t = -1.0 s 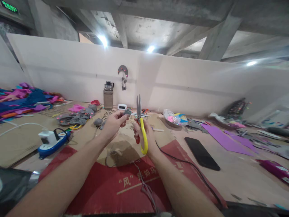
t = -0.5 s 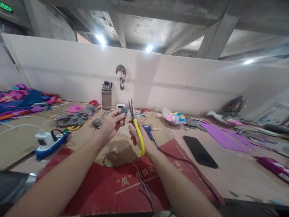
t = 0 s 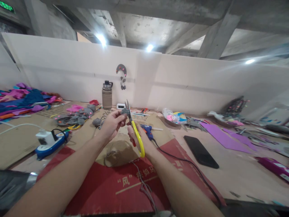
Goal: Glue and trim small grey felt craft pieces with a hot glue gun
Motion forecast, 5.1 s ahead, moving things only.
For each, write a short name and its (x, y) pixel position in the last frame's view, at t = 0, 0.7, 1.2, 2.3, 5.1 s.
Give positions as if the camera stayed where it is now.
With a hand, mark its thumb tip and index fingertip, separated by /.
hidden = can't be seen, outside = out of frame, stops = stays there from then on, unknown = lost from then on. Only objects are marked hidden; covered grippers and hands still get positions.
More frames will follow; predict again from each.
left hand: (128, 116)/(126, 116) (128, 117)/(127, 116) (127, 116)/(125, 115) (128, 117)/(126, 116) (125, 118)/(120, 120)

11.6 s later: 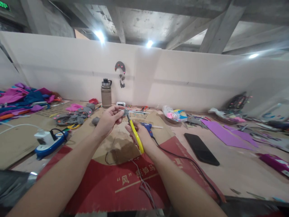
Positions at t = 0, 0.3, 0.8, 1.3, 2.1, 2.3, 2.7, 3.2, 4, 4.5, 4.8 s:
yellow and red handled scissors: hidden (129, 135) (126, 141) (129, 142) stops
small grey felt star with teal back: (126, 113) (127, 112) (129, 115) (131, 120) (133, 124) (133, 126) (132, 125) stops
left hand: (125, 112)/(125, 109) (126, 113)/(126, 108) (128, 118)/(128, 111) (131, 123)/(129, 122) (132, 127)/(134, 129) (132, 126)/(134, 127) (131, 124)/(132, 125) (132, 125)/(133, 126) (131, 124)/(132, 125) (131, 124)/(131, 125) (130, 122)/(130, 123)

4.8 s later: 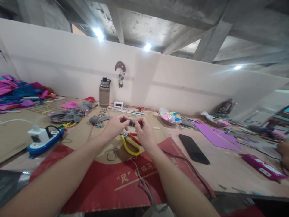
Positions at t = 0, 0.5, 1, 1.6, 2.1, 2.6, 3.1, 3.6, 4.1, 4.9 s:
small grey felt star with teal back: (132, 123) (129, 119) (131, 120) (133, 122) (131, 121) (132, 122) (127, 119) (129, 120) (132, 121) (129, 119)
left hand: (130, 121)/(130, 123) (129, 117)/(128, 118) (132, 120)/(131, 122) (133, 122)/(133, 125) (132, 120)/(131, 122) (132, 120)/(131, 124) (128, 117)/(127, 119) (129, 117)/(128, 117) (132, 121)/(131, 120) (129, 117)/(128, 116)

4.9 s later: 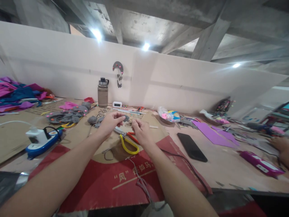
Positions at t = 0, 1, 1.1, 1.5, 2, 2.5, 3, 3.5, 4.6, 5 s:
left hand: (127, 117)/(126, 116) (129, 120)/(128, 118) (129, 120)/(128, 118) (129, 120)/(128, 119) (130, 121)/(128, 122) (130, 123)/(130, 124) (130, 121)/(129, 122) (129, 120)/(129, 121) stops
right hand: (133, 120)/(134, 128) (131, 120)/(134, 124) (131, 120)/(134, 125) (134, 119)/(135, 119) (132, 122)/(131, 122) (133, 122)/(133, 123) (135, 120)/(136, 123) (137, 118)/(135, 118) (139, 117)/(138, 121) (132, 122)/(132, 123)

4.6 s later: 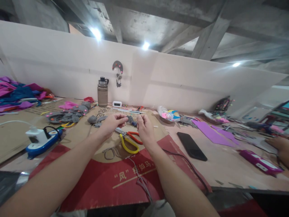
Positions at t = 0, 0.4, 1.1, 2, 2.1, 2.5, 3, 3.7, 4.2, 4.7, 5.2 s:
left hand: (129, 119)/(128, 119) (129, 118)/(128, 118) (126, 115)/(125, 119) (132, 122)/(130, 124) (132, 122)/(131, 124) (130, 120)/(129, 123) (129, 119)/(128, 121) (131, 120)/(129, 123) stops
right hand: (139, 117)/(137, 121) (132, 121)/(132, 122) (129, 122)/(130, 124) (133, 119)/(133, 121) (135, 118)/(134, 122) (136, 117)/(134, 122) (139, 116)/(137, 123) (134, 118)/(134, 122) (133, 118)/(133, 121) (131, 124)/(128, 122) (134, 118)/(132, 123)

